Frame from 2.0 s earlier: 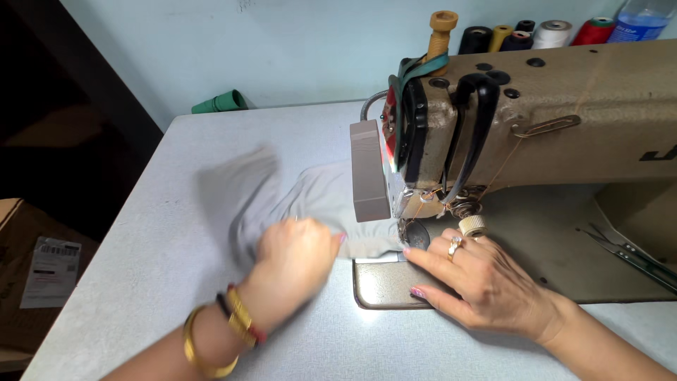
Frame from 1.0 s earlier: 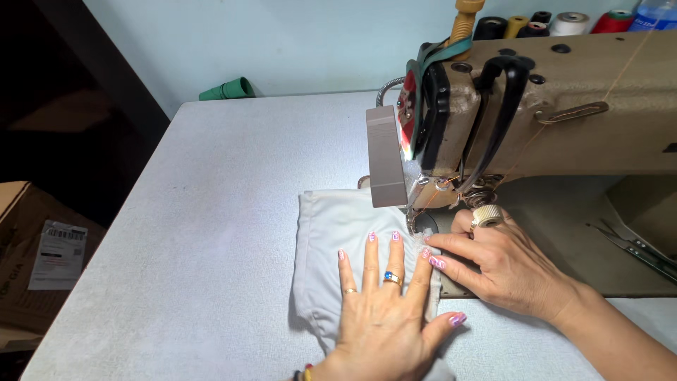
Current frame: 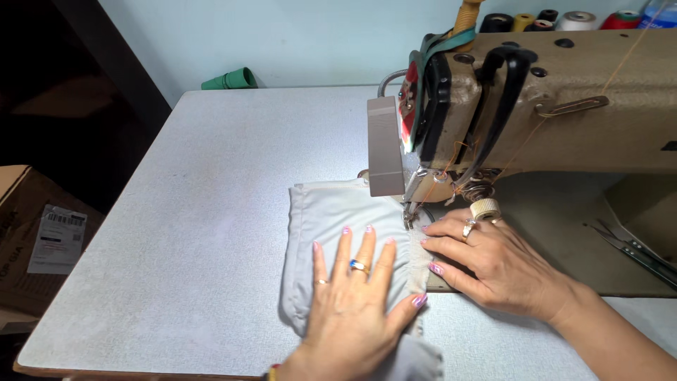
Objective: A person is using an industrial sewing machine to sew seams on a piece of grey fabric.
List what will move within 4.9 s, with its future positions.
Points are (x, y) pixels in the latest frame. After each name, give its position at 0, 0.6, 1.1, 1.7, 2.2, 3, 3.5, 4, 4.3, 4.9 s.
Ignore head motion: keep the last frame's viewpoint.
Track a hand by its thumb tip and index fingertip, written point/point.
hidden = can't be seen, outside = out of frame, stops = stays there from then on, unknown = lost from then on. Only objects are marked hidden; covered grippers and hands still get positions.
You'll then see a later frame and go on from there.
grey fabric piece: (349, 286) (359, 289) (362, 286) (369, 284) (367, 278) (363, 256) (363, 250) (361, 243) stops
left hand: (421, 300)/(393, 242) (449, 330)/(412, 255) (443, 313)/(395, 232) (433, 272)/(394, 200) (427, 264)/(392, 204) (411, 257)/(412, 175) (413, 244)/(407, 163) (404, 239)/(408, 159) (401, 238)/(406, 160) (400, 230)/(402, 158)
right hand: (436, 269)/(424, 246) (439, 262)/(431, 245) (435, 258)/(426, 227) (439, 235)/(428, 211) (442, 246)/(420, 235) (448, 244)/(417, 228) (452, 248)/(420, 228) (451, 239)/(423, 223) stops

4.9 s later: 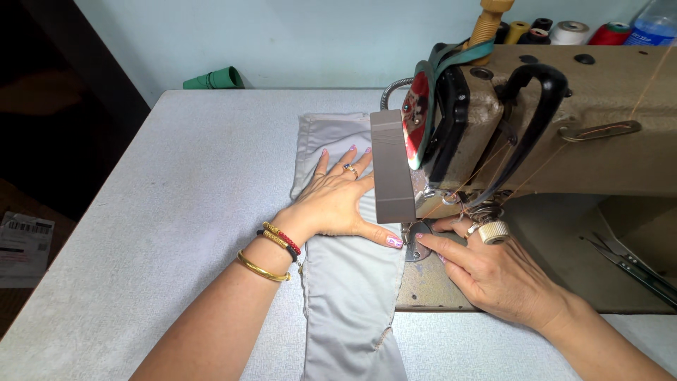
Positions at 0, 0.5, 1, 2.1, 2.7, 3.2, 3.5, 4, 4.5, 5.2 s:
grey fabric piece: (353, 256) (354, 256) (353, 257) (365, 261) (425, 299) (459, 305) (463, 302) (475, 287) (472, 276) (459, 290)
left hand: (395, 246)/(397, 168) (395, 243)/(392, 169) (395, 243)/(387, 169) (345, 220)/(314, 189) (362, 316)/(365, 283) (398, 352)/(397, 300) (405, 348)/(405, 298) (417, 319)/(411, 270) (420, 288)/(416, 251) (431, 322)/(423, 289)

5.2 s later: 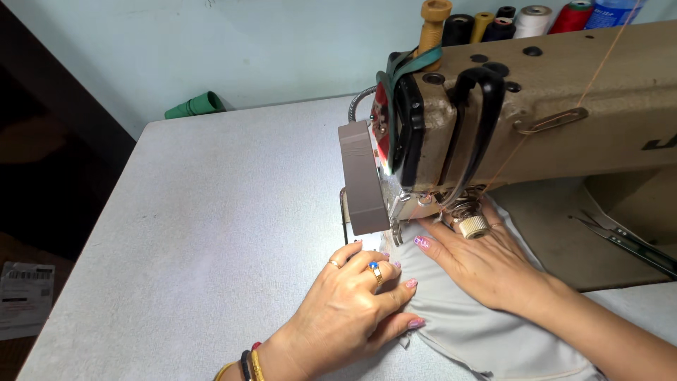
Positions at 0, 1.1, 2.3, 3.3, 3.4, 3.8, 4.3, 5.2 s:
grey fabric piece: (450, 284) (440, 264) (435, 247) (347, 154) (326, 157) (263, 257) (264, 310) (303, 337)
left hand: (423, 320)/(412, 288) (400, 294)/(398, 282) (382, 273)/(389, 258) (356, 180)/(343, 167) (346, 189)/(324, 178) (338, 297)/(330, 320) (400, 327)/(403, 266) (432, 303)/(381, 243)
right hand: (425, 244)/(415, 216) (426, 288)/(407, 238) (424, 264)/(410, 224) (427, 241)/(415, 222) (429, 243)/(416, 230) (421, 271)/(393, 256) (434, 270)/(409, 263) (442, 250)/(414, 248)

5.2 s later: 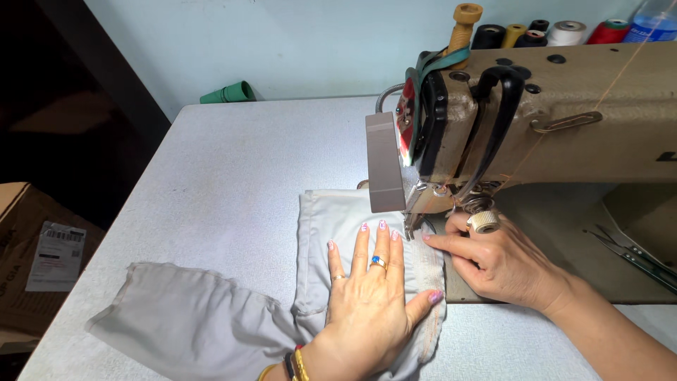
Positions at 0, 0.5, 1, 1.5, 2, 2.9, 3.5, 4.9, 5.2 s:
grey fabric piece: (312, 312) (314, 297) (308, 291) (308, 283) (311, 269) (367, 262) (364, 271) (367, 269) (368, 267)
left hand: (438, 296)/(395, 234) (437, 267)/(390, 214) (425, 294)/(385, 216) (429, 280)/(385, 206) (412, 259)/(384, 198) (404, 331)/(392, 322) (377, 262)/(375, 244) (433, 303)/(393, 227) (427, 284)/(389, 215)
right hand: (452, 245)/(426, 241) (464, 241)/(426, 226) (452, 254)/(423, 246) (459, 245)/(425, 237) (460, 248)/(422, 238) (441, 268)/(407, 276) (447, 264)/(424, 266) (461, 244)/(423, 226) (463, 240)/(424, 223)

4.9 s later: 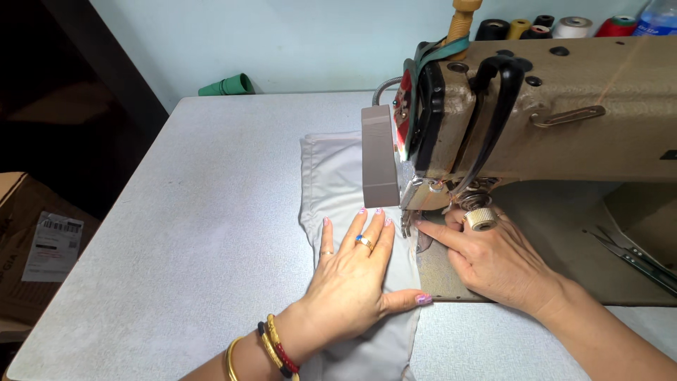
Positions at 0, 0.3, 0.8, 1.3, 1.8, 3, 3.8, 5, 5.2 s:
grey fabric piece: (362, 267) (363, 264) (357, 249) (355, 244) (354, 240) (443, 258) (441, 253) (444, 278) (450, 281)
left hand: (428, 302)/(389, 224) (422, 282)/(386, 212) (411, 249)/(403, 180) (409, 263)/(395, 171) (381, 356)/(350, 323) (422, 282)/(397, 268) (401, 361)/(393, 281) (408, 297)/(394, 229) (406, 283)/(396, 219)
right hand: (458, 242)/(420, 224) (460, 239)/(421, 221) (460, 238)/(424, 219) (463, 234)/(426, 216) (436, 213)/(447, 222) (438, 317)/(439, 265) (432, 338)/(428, 282) (435, 269)/(427, 225) (434, 257)/(425, 217)

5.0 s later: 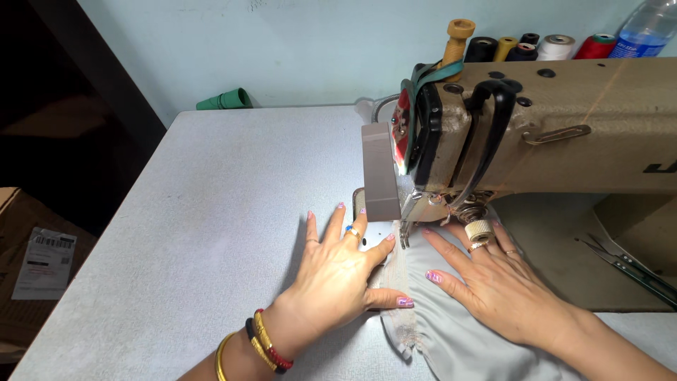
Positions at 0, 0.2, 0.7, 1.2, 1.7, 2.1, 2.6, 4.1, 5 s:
grey fabric piece: (444, 286) (449, 289) (453, 278) (449, 264) (446, 262) (443, 253) (437, 244) (351, 163) (321, 312)
left hand: (410, 305)/(393, 239) (407, 291)/(395, 228) (400, 264)/(390, 222) (397, 315)/(395, 295) (392, 310)/(392, 287) (390, 292)/(392, 272) (389, 274)/(393, 253) (345, 192)/(332, 199) (416, 334)/(403, 263)
right hand: (435, 277)/(425, 234) (433, 265)/(423, 226) (437, 250)/(436, 230) (428, 312)/(416, 261) (423, 315)/(416, 254) (425, 296)/(418, 239) (423, 281)/(421, 225) (435, 247)/(435, 234) (442, 266)/(418, 262)

